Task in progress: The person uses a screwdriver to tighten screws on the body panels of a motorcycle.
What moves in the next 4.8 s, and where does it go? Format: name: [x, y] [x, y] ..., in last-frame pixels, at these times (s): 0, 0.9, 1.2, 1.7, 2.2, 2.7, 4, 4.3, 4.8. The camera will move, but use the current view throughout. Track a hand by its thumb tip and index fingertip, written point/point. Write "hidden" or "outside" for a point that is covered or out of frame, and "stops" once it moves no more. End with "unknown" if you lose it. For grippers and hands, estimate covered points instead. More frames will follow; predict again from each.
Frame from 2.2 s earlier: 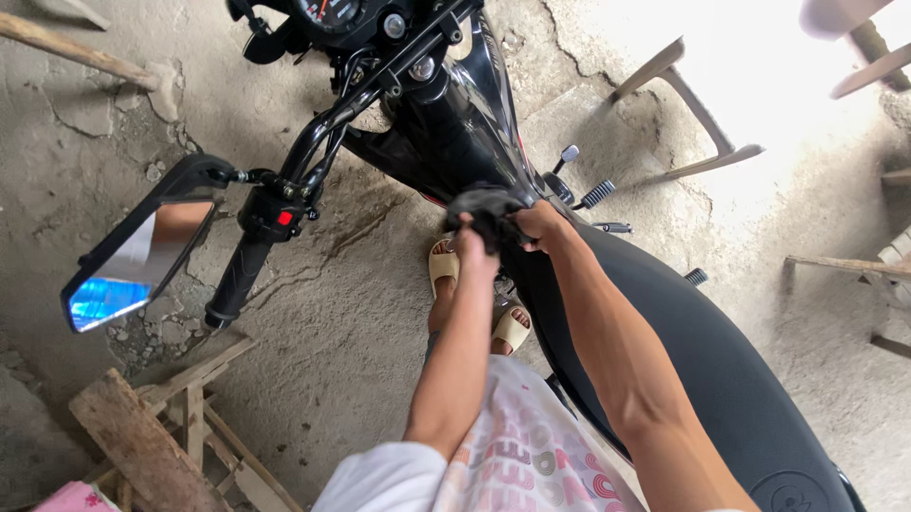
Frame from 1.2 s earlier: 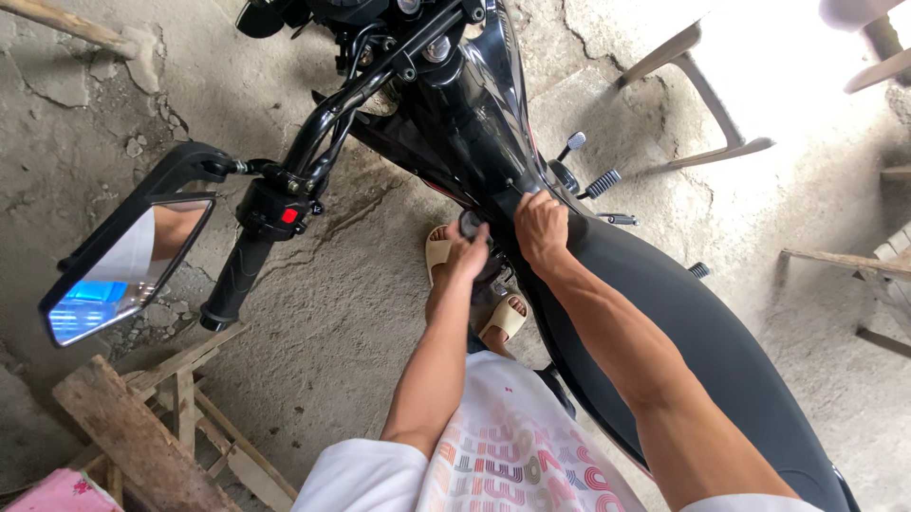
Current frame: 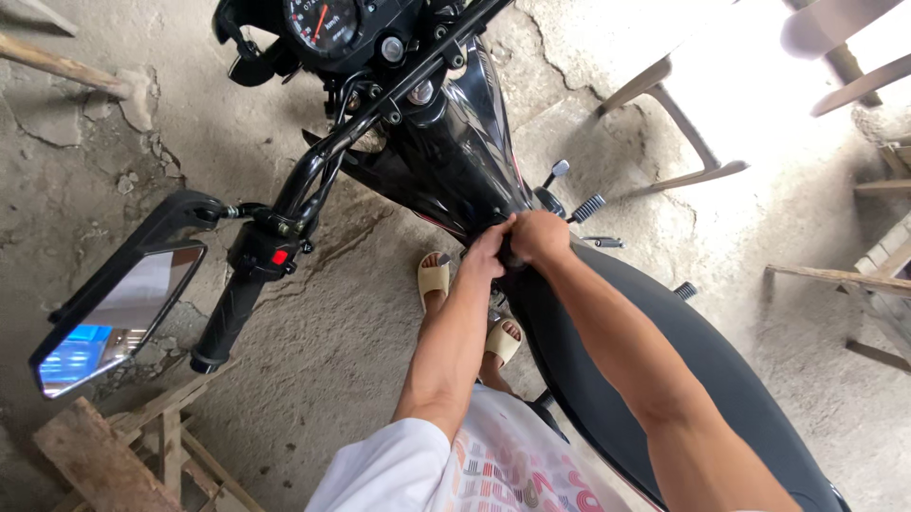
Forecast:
right hand: [519, 232]/[526, 227] [515, 222]/[525, 228] [527, 228]/[534, 222] [528, 235]/[536, 221] [526, 240]/[531, 229] [528, 238]/[531, 227] [534, 241]/[542, 227] [529, 237]/[543, 236] [524, 247]/[531, 234]

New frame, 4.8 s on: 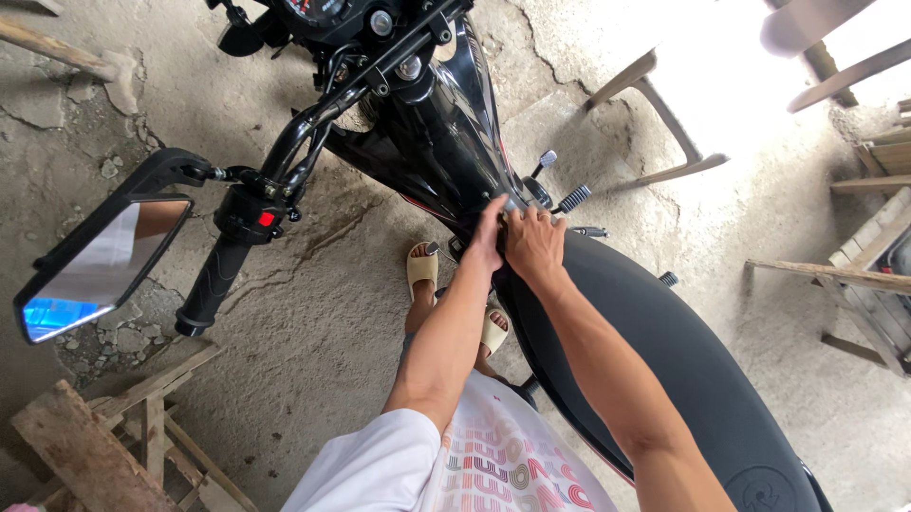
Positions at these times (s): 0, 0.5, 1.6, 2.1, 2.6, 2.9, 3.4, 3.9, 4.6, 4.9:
dark purple and black cloth: hidden hidden [436, 221] [454, 216] [450, 224] [465, 226] [696, 407] outside outside outside
screwdriver with yellow and black handle: hidden [495, 216] [449, 226] [467, 209] [449, 204] [471, 201] [708, 424] outside outside outside
small black fastener: hidden hidden hidden hidden [494, 190] [522, 213] [736, 477] outside outside outside
left hand: [510, 203]/[517, 214] [499, 212]/[517, 223] [454, 223]/[449, 245] [472, 208]/[462, 227] [455, 199]/[449, 220] [478, 200]/[470, 222] [719, 432]/[687, 432] outside outside outside
right hand: [511, 232]/[518, 220] [499, 242]/[513, 228] [489, 195]/[487, 206] [487, 198]/[490, 204] [501, 195]/[499, 191] [535, 217]/[520, 213] [741, 481]/[742, 466] outside outside outside

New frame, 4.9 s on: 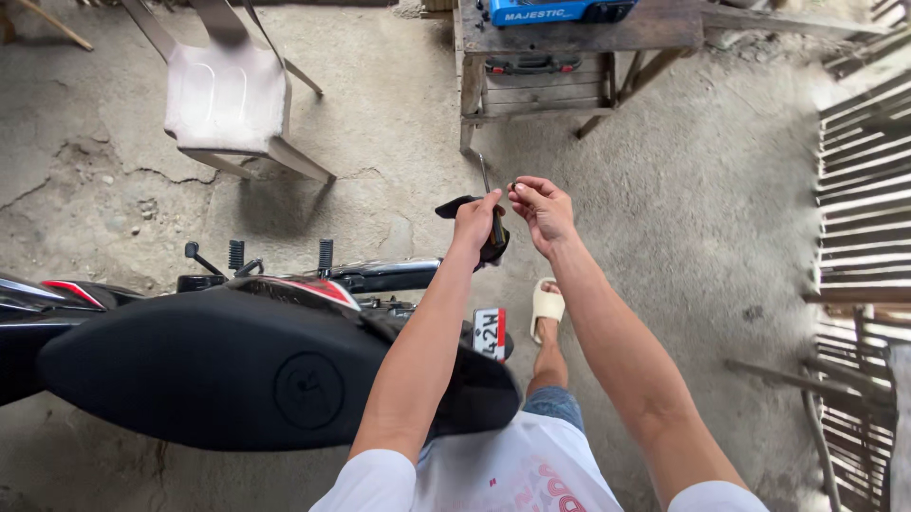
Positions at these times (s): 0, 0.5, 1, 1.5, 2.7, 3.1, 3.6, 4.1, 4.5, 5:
dark purple and black cloth: [487, 239] [554, 150] [547, 143] [547, 184] [259, 506] [171, 495] outside outside outside outside
screwdriver with yellow and black handle: [490, 199] [540, 119] [531, 117] [529, 158] [187, 492] [116, 476] [62, 493] [7, 511] [6, 457] outside
small black fastener: [512, 186] [543, 104] [565, 43] [554, 37] hidden hidden hidden hidden hidden hidden
left hand: [498, 192]/[503, 214] [542, 107]/[553, 126] [533, 107]/[545, 123] [530, 147]/[543, 163] [157, 506]/[192, 457] [111, 500]/[113, 479] outside/[22, 505] [6, 503]/[30, 493] outside outside
right hand: [522, 187]/[523, 180] [550, 87]/[551, 82] [558, 47]/[566, 31] [564, 116]/[576, 102] outside/[188, 491] [115, 489]/[129, 483] [58, 509]/[76, 495] outside [1, 468]/[9, 464] outside

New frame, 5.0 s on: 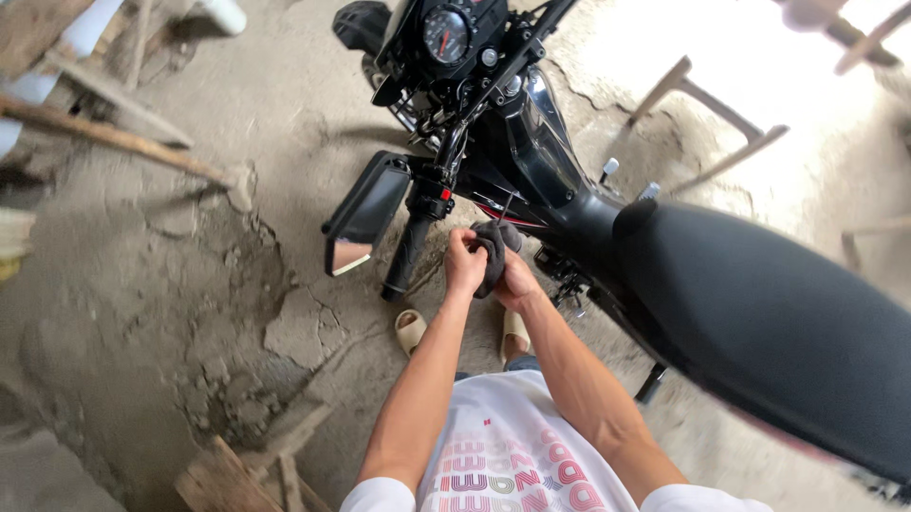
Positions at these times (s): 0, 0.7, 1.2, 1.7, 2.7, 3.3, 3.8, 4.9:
dark purple and black cloth: [491, 253] [445, 286] [466, 307] [472, 317] [412, 211] [420, 180] [418, 174] [424, 167]
screwdriver with yellow and black handle: [503, 216] [472, 240] [453, 255] [460, 263] [450, 164] [457, 154] [457, 147] [462, 142]
left hand: [482, 243]/[471, 229] [445, 263]/[453, 249] [466, 258]/[462, 269] [472, 268]/[466, 278] [444, 171]/[446, 173] [452, 152]/[459, 152] [449, 147]/[454, 150] [456, 141]/[458, 147]
right hand: [494, 243]/[479, 238] [445, 283]/[439, 276] [486, 306]/[481, 298] [496, 302]/[515, 301] [426, 187]/[428, 183] [444, 164]/[435, 162] [452, 164]/[439, 158] [452, 158]/[439, 148]

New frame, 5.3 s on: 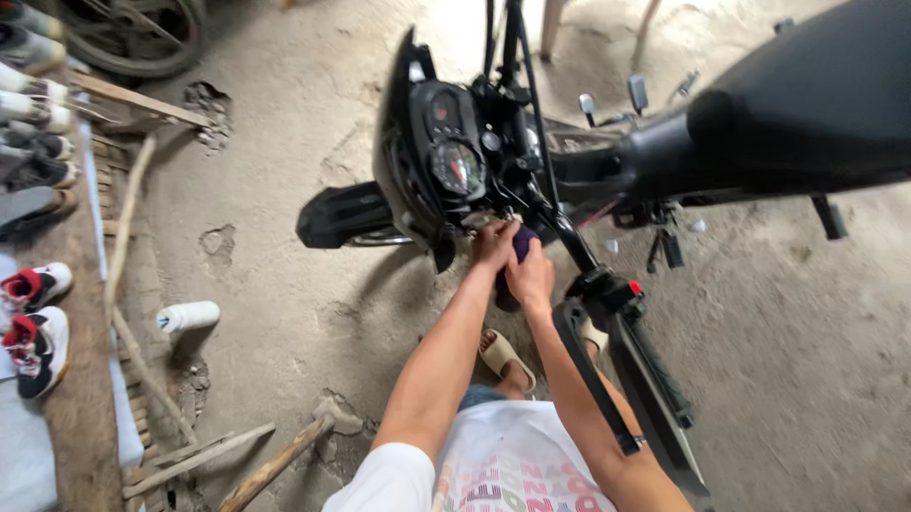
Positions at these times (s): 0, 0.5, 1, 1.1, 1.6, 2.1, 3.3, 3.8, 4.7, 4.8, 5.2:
dark purple and black cloth: [517, 262] [525, 250] [523, 249] [505, 269] [512, 272] [509, 277] [534, 331] [513, 310] [503, 318] [495, 318] [514, 312]
screwdriver with yellow and black handle: [510, 219] [511, 219] [513, 219] [512, 216] [516, 224] [512, 222] [517, 248] [523, 241] [514, 263] [512, 258] [514, 255]
left hand: [516, 223]/[512, 226] [516, 218]/[511, 225] [519, 225]/[512, 222] [518, 223]/[514, 221] [505, 240]/[507, 238] [520, 224]/[514, 223] [515, 222]/[516, 228] [523, 233]/[514, 248] [528, 243]/[523, 255] [529, 247]/[522, 259] [523, 246]/[516, 264]
right hand: [513, 248]/[528, 250] [509, 250]/[523, 256] [514, 247]/[524, 251] [515, 243]/[509, 246] [518, 252]/[532, 248] [525, 256]/[510, 257] [545, 296]/[541, 298] [516, 263]/[525, 269] [507, 274]/[495, 270] [509, 272]/[499, 273] [521, 263]/[517, 270]

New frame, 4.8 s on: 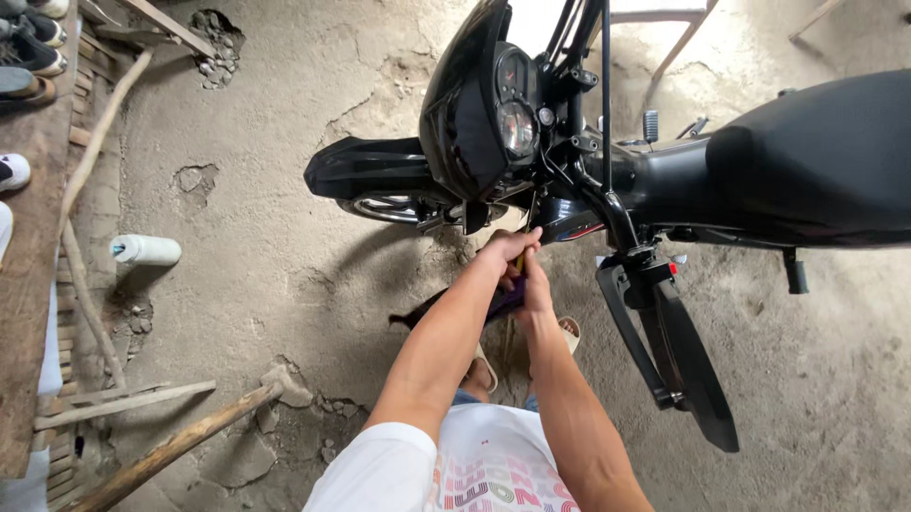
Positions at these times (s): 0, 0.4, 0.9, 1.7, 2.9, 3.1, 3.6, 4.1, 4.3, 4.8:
dark purple and black cloth: [498, 299] [518, 296] [512, 299] [502, 319] [506, 311] [503, 328] [490, 312] [491, 330] [539, 308] [489, 332]
left hand: [543, 238]/[532, 250] [539, 235]/[528, 252] [533, 237]/[522, 249] [529, 238]/[521, 251] [536, 240]/[521, 249] [538, 240]/[529, 245] [536, 237]/[528, 235] [538, 234]/[537, 230] [532, 244]/[523, 238] [532, 235]/[526, 233]

